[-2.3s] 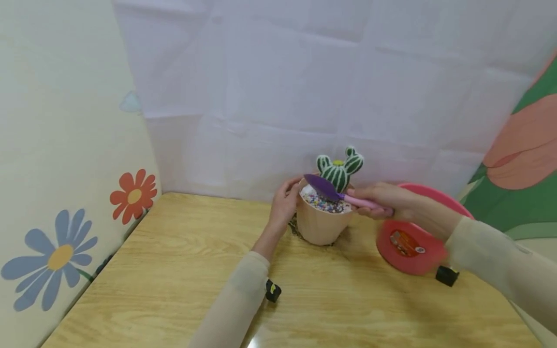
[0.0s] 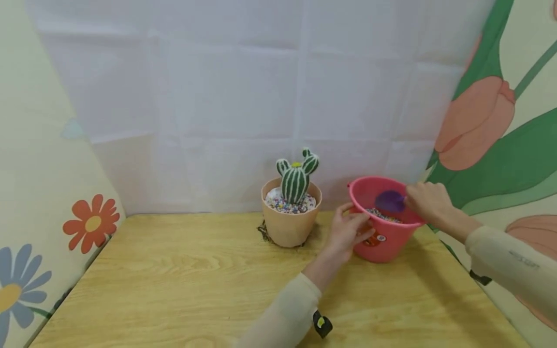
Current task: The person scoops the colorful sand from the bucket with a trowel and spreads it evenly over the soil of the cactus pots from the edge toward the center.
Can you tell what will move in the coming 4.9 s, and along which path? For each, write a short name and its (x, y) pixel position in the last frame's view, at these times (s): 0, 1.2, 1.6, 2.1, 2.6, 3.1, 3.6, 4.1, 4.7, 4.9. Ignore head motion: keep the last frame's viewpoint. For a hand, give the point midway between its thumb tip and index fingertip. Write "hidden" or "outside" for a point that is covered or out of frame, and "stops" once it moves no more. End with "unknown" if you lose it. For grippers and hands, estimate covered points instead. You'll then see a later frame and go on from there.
purple trowel with pink handle: (399, 202) (383, 210) (381, 212) (385, 216) (393, 213) (394, 210) (396, 207) (394, 202) (378, 201) (365, 201)
left hand: (344, 207) (341, 206) (341, 207) (340, 208) (340, 206) (340, 207) (332, 201) (328, 190) (267, 186) (246, 183)
right hand: (393, 200) (372, 210) (369, 213) (375, 217) (388, 214) (392, 213) (394, 212) (394, 208) (380, 205) (368, 206)

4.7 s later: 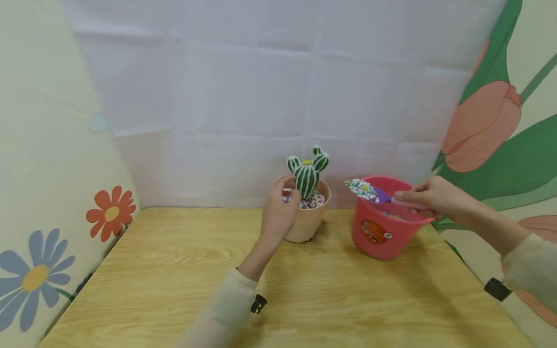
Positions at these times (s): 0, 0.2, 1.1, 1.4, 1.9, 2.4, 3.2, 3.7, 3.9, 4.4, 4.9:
purple trowel with pink handle: (386, 198) (373, 198) (324, 193) (315, 195) (303, 200) (301, 201) (296, 195) (303, 201) (305, 203) (322, 204) (329, 202)
left hand: (278, 182) (258, 179) (253, 187) stops
right hand: (387, 203) (375, 203) (324, 196) (310, 202) (299, 207) (294, 208) (289, 203) (293, 207) (297, 209) (321, 209) (332, 204)

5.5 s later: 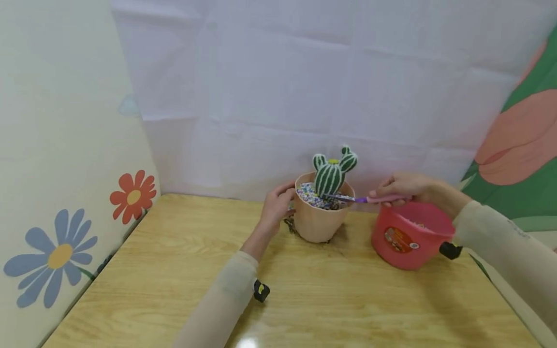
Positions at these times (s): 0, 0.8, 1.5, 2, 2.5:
purple trowel with pink handle: (359, 200) (367, 197) (433, 184) (444, 208) (439, 223)
right hand: (358, 201) (362, 200) (422, 192) (429, 210) (425, 221)

